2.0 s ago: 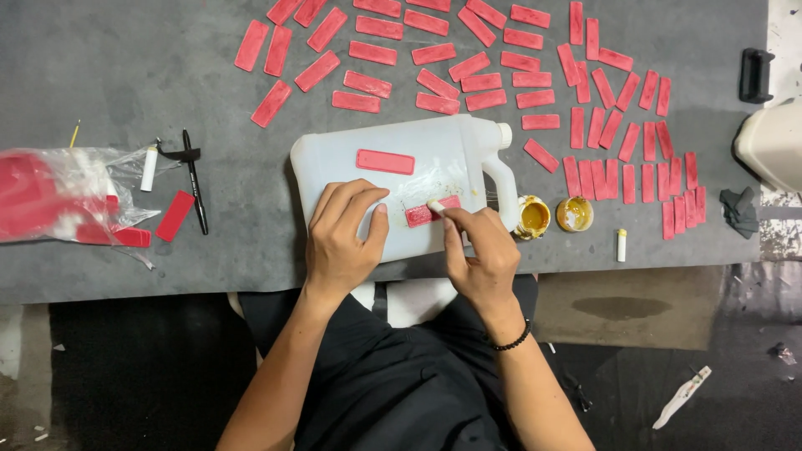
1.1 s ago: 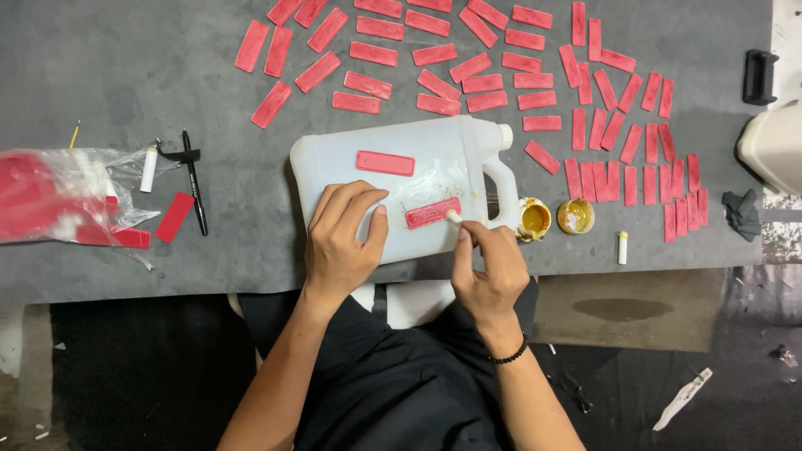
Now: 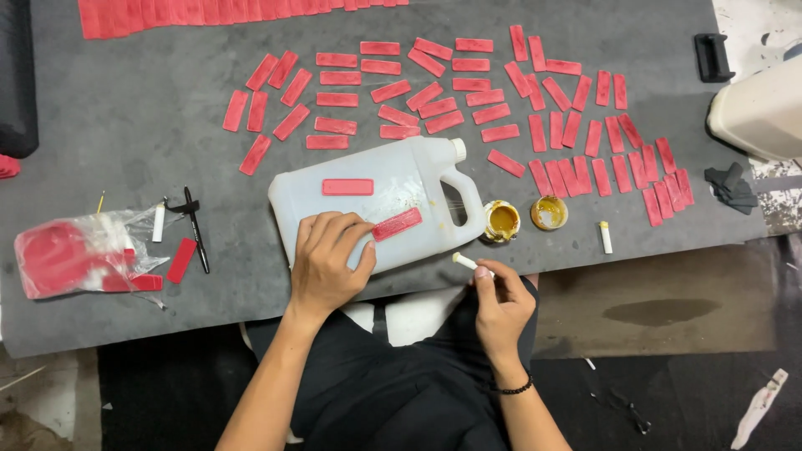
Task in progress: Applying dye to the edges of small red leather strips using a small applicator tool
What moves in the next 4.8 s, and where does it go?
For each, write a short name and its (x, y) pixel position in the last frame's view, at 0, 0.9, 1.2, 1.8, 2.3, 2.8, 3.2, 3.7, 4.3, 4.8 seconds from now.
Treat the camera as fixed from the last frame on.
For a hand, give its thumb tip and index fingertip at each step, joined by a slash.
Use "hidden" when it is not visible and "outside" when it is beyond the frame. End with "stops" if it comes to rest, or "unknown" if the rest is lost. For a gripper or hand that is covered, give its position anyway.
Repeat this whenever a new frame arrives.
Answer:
white applicator stick: (467, 263) (557, 270) (618, 300) (637, 301) (637, 302) (638, 314) (637, 309) (640, 313) (600, 283) (507, 248)
red leather strip: (397, 224) (562, 234) (640, 218) (631, 211) (634, 209) stops
left hand: (370, 238)/(371, 228) (537, 222)/(546, 218) (636, 201)/(641, 199) (626, 183)/(619, 191) (622, 181)/(626, 190) (631, 182)/(640, 178) (618, 194)/(642, 186) (638, 197)/(668, 188) (511, 225)/(515, 236) (341, 222)/(310, 202)
right hand: (481, 265)/(478, 260) (572, 277)/(568, 271) (629, 311)/(629, 304) (648, 311)/(642, 305) (648, 312)/(643, 307) (649, 326)/(644, 319) (650, 321)/(644, 314) (651, 324)/(646, 318) (616, 292)/(608, 281) (524, 255)/(518, 245)

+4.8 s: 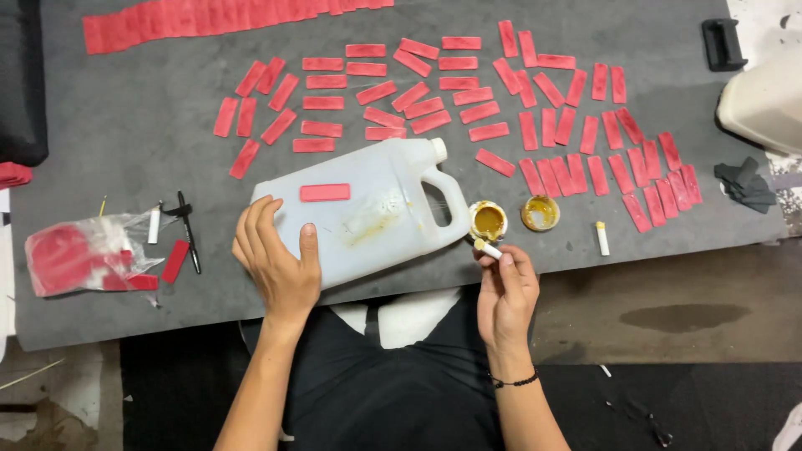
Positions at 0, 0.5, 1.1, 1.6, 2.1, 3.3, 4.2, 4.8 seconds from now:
white applicator stick: (489, 249) (429, 255) (484, 258) (501, 259) (515, 249) (512, 236) (555, 212) (384, 221)
red leather strip: (325, 193) (325, 193) (340, 201) (355, 220) (375, 223) (374, 224) (370, 224) (366, 223)
left hand: (309, 224)/(281, 204) (292, 217)/(262, 191) (326, 208)/(323, 202) (347, 232)/(342, 225) (363, 235)/(359, 231) (346, 223)/(346, 222) (336, 225)/(340, 220) (324, 218)/(330, 212)
right hand: (506, 256)/(500, 247) (446, 257)/(440, 252) (502, 265)/(499, 255) (517, 268)/(515, 258) (529, 260)/(531, 251) (517, 234)/(515, 232) (577, 225)/(573, 215) (395, 227)/(394, 219)

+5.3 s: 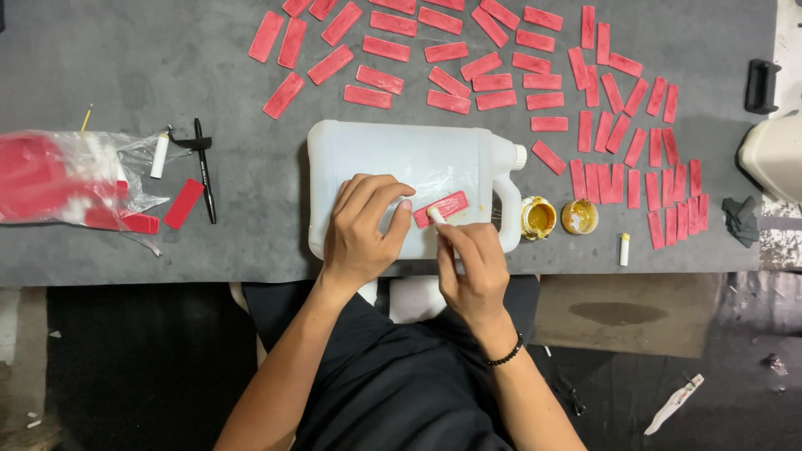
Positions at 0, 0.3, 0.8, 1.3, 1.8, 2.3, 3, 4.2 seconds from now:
white applicator stick: (437, 218) (429, 220) (434, 211) (435, 213) (448, 220) (423, 232) (445, 214) (464, 199)
right hand: (444, 230)/(438, 225) (438, 232)/(430, 228) (445, 223)/(437, 219) (447, 222)/(438, 218) (460, 229)/(451, 225) (433, 243)/(424, 241) (454, 225)/(449, 220) (479, 202)/(476, 203)

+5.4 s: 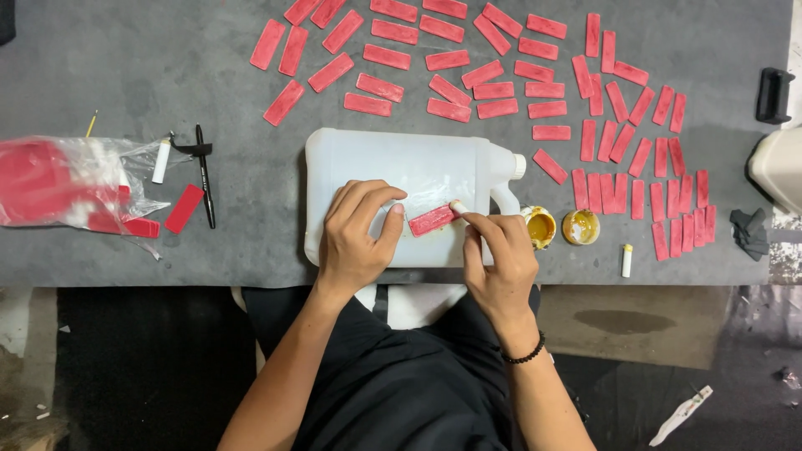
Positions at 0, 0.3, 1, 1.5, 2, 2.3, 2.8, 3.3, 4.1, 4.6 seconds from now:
white applicator stick: (460, 209) (464, 212) (470, 213) (438, 241) (560, 239) (553, 232) (554, 264) (462, 218) (451, 229) (449, 230)
right hand: (476, 223)/(465, 214) (474, 220)/(472, 210) (479, 222)/(476, 217) (441, 255)/(437, 250) (568, 242)/(571, 236) (550, 227)/(551, 223) (563, 266)/(565, 262) (471, 228)/(469, 220) (458, 236)/(454, 234) (456, 240)/(451, 239)

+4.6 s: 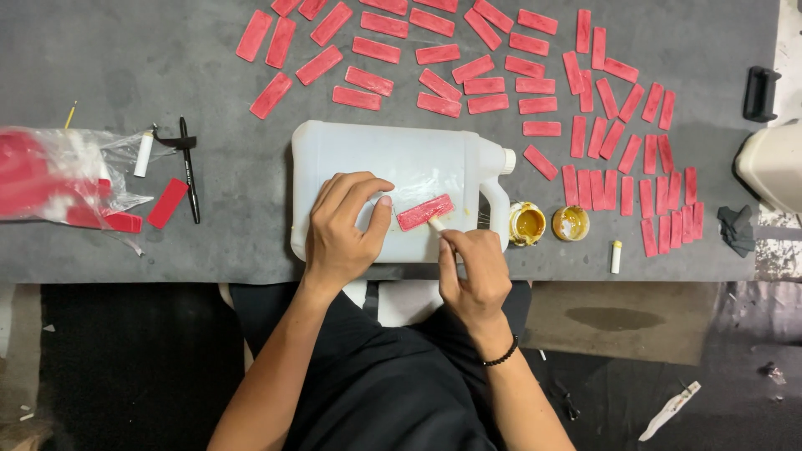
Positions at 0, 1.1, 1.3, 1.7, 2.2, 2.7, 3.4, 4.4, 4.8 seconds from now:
white applicator stick: (437, 224) (429, 218) (444, 212) (447, 204) (457, 212) (407, 238) (435, 246) (478, 247) (500, 257)
red leather strip: (425, 212) (425, 212) (425, 212) (425, 212) (425, 212) (425, 212) (425, 212) (436, 218) (459, 247)
left hand: (383, 193)/(391, 188) (384, 194)/(392, 188) (383, 194)/(391, 189) (384, 195)/(392, 190) (384, 197)/(392, 192) (383, 198)/(392, 194) (372, 203)/(389, 199) (421, 232)/(422, 235) (445, 245)/(450, 247)
right hand: (444, 234)/(439, 233) (436, 230)/(431, 227) (453, 223)/(449, 218) (456, 213)/(451, 210) (465, 222)/(462, 218) (413, 247)/(409, 248) (449, 247)/(443, 245) (495, 254)/(488, 244) (517, 265)/(510, 254)

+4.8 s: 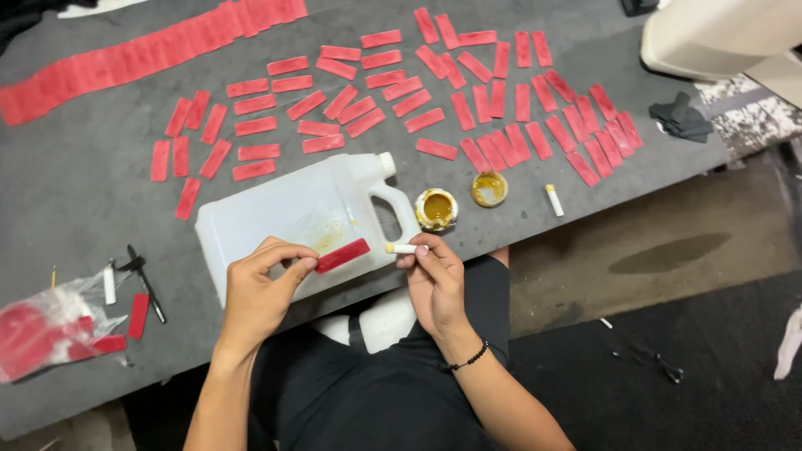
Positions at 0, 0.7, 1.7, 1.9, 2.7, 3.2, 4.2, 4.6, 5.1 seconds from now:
white applicator stick: (402, 248) (595, 270) (597, 217) (528, 231) (337, 284) (305, 292) (317, 295) (323, 297) (331, 294)
red leather strip: (342, 256) (571, 186) stops
red leather strip: (107, 345) (107, 345) (107, 345) (107, 345) (107, 345) (83, 346) (55, 364) (126, 301) (142, 296)
red leather strip: (138, 316) (138, 316) (138, 316) (138, 316) (138, 316) (138, 316) (138, 316) (143, 303) (153, 302)
left hand: (314, 259)/(317, 260) (572, 171)/(569, 173) (478, 196)/(472, 219) (382, 252)/(380, 253) (133, 332)/(104, 322) (81, 359)/(62, 341) (19, 402)/outside (109, 336)/(106, 317) (142, 321)/(109, 299)
right hand: (420, 249)/(412, 242) (607, 281)/(605, 270) (612, 227)/(608, 217) (546, 237)/(540, 230) (352, 282)/(341, 275) (318, 289)/(307, 284) (330, 293)/(320, 288) (337, 296)/(327, 289) (346, 292)/(336, 286)

